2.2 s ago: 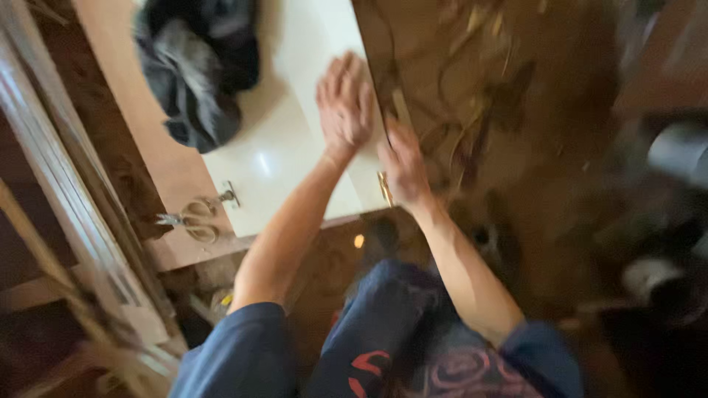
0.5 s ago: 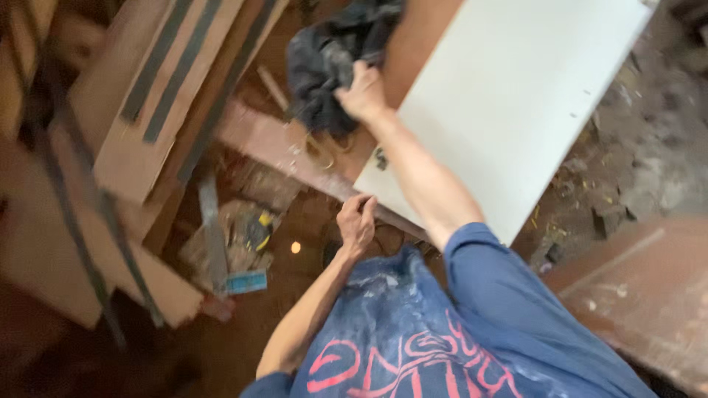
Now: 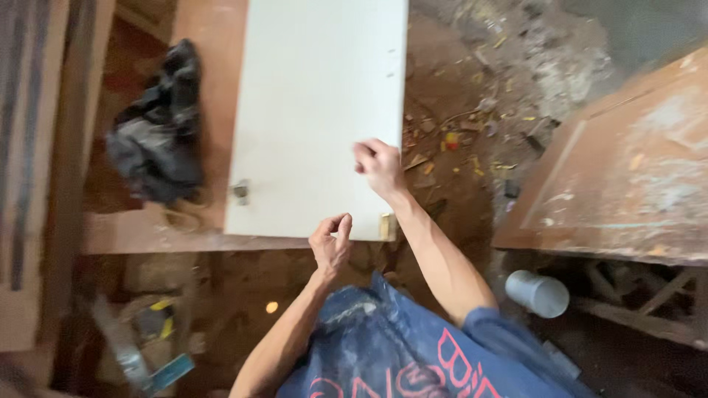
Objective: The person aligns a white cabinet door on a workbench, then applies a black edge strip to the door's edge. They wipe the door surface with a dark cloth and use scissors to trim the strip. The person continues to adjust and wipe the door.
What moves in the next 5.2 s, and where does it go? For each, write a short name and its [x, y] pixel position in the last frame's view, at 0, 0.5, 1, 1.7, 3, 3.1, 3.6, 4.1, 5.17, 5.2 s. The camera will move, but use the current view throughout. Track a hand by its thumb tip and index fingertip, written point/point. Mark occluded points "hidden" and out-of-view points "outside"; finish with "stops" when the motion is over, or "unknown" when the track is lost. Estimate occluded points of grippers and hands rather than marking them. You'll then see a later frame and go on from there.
white cabinet door: [323, 83] [332, 97] [326, 84] [329, 55] [349, 41] [346, 47] [332, 68] [319, 78] [332, 36] [335, 31]
left hand: [347, 218]/[346, 215] [392, 168]/[385, 148] [398, 77]/[395, 78] [402, 21]/[396, 30] [394, 93]/[398, 114] [388, 101]/[394, 120] [379, 107]/[380, 117] [375, 112]/[383, 124] [388, 112]/[381, 113] [390, 111]/[382, 113]
right hand: [356, 148]/[353, 154] [475, 211]/[469, 212] [472, 155]/[467, 157] [431, 58]/[426, 63] outside outside [278, 70]/[255, 58] outside outside outside

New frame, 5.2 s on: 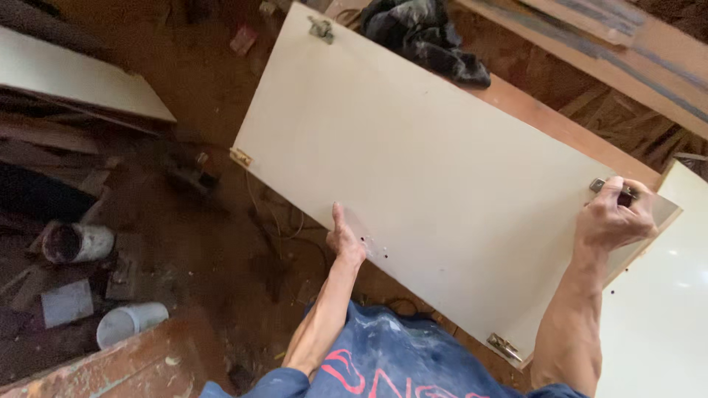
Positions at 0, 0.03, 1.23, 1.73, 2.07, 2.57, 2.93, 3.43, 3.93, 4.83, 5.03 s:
white cabinet door: [426, 182] [427, 185] [295, 59] [391, 138] [421, 195] [402, 219] [413, 219] [414, 215] [413, 214] [402, 211] [402, 211]
left hand: [336, 204]/[348, 213] [335, 206]/[348, 214] outside [386, 64]/[388, 9] [432, 145]/[423, 95] [435, 175]/[434, 138] [448, 183]/[451, 153] [459, 187]/[460, 151] [484, 158]/[469, 139] [307, 158]/[315, 148] [352, 182]/[354, 161]
right hand: [619, 188]/[614, 184] [624, 191]/[619, 187] [361, 275]/[360, 280] [283, 255]/[280, 257] [238, 247]/[240, 243] [221, 194]/[220, 189] [242, 177]/[237, 172] [233, 186]/[223, 185] [241, 182]/[232, 180] [333, 224]/[326, 226] [401, 187]/[431, 179]

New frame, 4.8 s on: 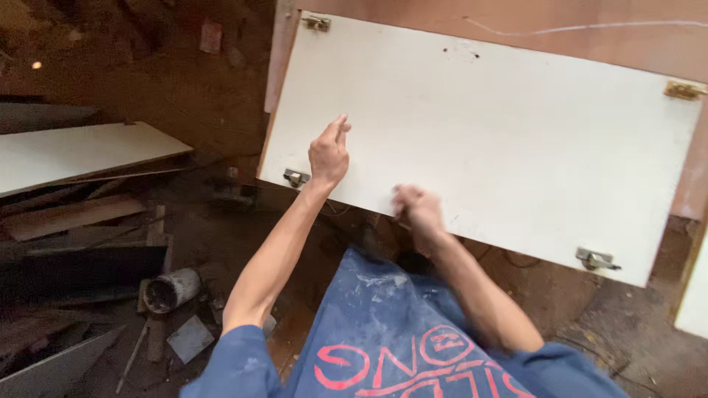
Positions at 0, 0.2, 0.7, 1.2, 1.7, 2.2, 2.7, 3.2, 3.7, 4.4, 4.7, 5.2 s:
left hand: [347, 131]/[349, 116] [402, 135]/[393, 111] [422, 122]/[407, 91] [459, 80]/[456, 42] [469, 64]/[464, 36] [387, 90]/[393, 80] [251, 213]/[243, 206] [276, 281]/[272, 277] [233, 241]/[230, 233] [143, 135]/[150, 128] [131, 36]/[135, 32] outside
right hand: [402, 188]/[395, 192] [461, 116]/[492, 91] [405, 63]/[430, 35] [497, 64]/[514, 39] [499, 57]/[497, 42] [430, 65]/[429, 55] [359, 177]/[359, 170] [370, 238]/[368, 239] [262, 230]/[272, 239] [158, 104]/[158, 108] outside outside

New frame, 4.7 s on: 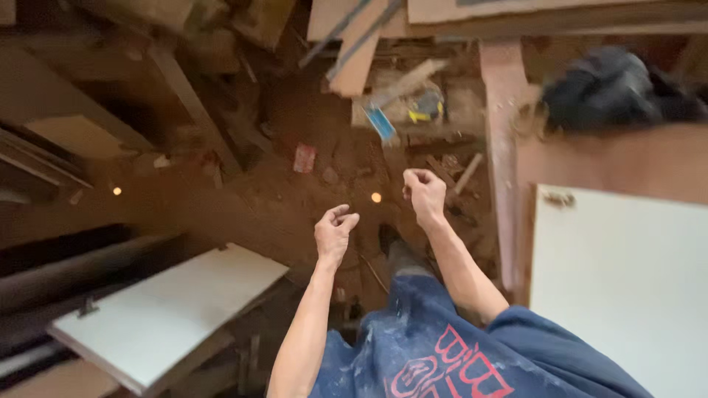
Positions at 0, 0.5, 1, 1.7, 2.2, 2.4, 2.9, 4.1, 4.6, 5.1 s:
black edge strip: [371, 31] [371, 31] outside outside [404, 120] [429, 134] [521, 154] outside outside outside
left hand: [354, 219]/[347, 210] [342, 162]/[337, 166] [344, 142]/[342, 144] [341, 61]/[345, 57] [434, 73]/[440, 81] [457, 116]/[461, 119] [535, 174]/[530, 161] [445, 277]/[467, 276] [439, 305]/[459, 308] outside
right hand: [407, 173]/[406, 176] [371, 13]/[392, 18] [380, 15]/[392, 21] [418, 17]/[408, 19] [404, 184]/[395, 167] [414, 228]/[405, 209] [479, 275]/[465, 256] [499, 382]/[507, 385] outside outside

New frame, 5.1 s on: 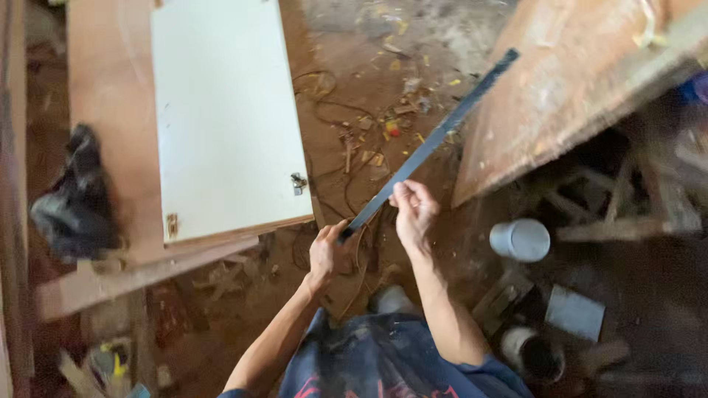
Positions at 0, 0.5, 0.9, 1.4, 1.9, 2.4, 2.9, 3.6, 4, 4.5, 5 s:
black edge strip: [426, 149] [409, 92] [389, 53] outside outside outside [302, 29] [330, 63] [329, 58] [330, 73] [326, 42]
left hand: [352, 237]/[345, 222] [376, 191]/[355, 175] [371, 129]/[357, 118] [336, 50]/[325, 42] [326, 43]/[317, 38] [329, 51]/[315, 55] [333, 102]/[330, 112] [324, 104]/[327, 107] [330, 118]/[333, 117] [334, 107]/[334, 111] [337, 113]/[341, 111]
right hand: [399, 188]/[399, 185] [400, 128]/[399, 126] [378, 100]/[377, 100] outside outside outside outside [328, 13]/[320, 16] outside outside outside

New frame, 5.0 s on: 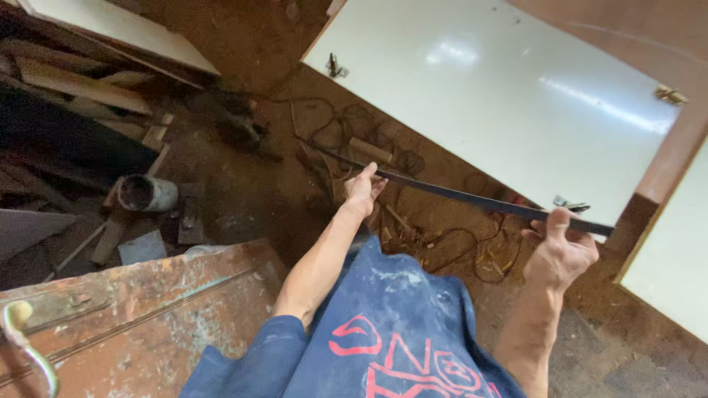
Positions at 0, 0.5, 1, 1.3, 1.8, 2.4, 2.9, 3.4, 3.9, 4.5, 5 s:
black edge strip: [426, 188] [437, 168] [424, 163] [438, 165] [444, 182] [445, 190] [439, 194] [463, 195] [416, 161] [409, 155] [414, 159]
left hand: [373, 162]/[376, 172] [435, 189]/[424, 156] [405, 139]/[408, 127] [413, 143]/[414, 131] [436, 138]/[423, 140] [427, 138]/[416, 144] [384, 131]/[375, 123] [356, 120]/[353, 121] [321, 97]/[322, 97] [313, 80]/[316, 87] [318, 80]/[318, 88]
right hand: [564, 210]/[560, 209] [438, 146]/[451, 148] [456, 179]/[453, 184] [460, 201]/[428, 201] [475, 208]/[466, 207] [480, 221]/[470, 222] [506, 234]/[500, 233] [512, 219]/[508, 219] [487, 199]/[481, 199] [458, 196]/[454, 197] [467, 200]/[461, 198]

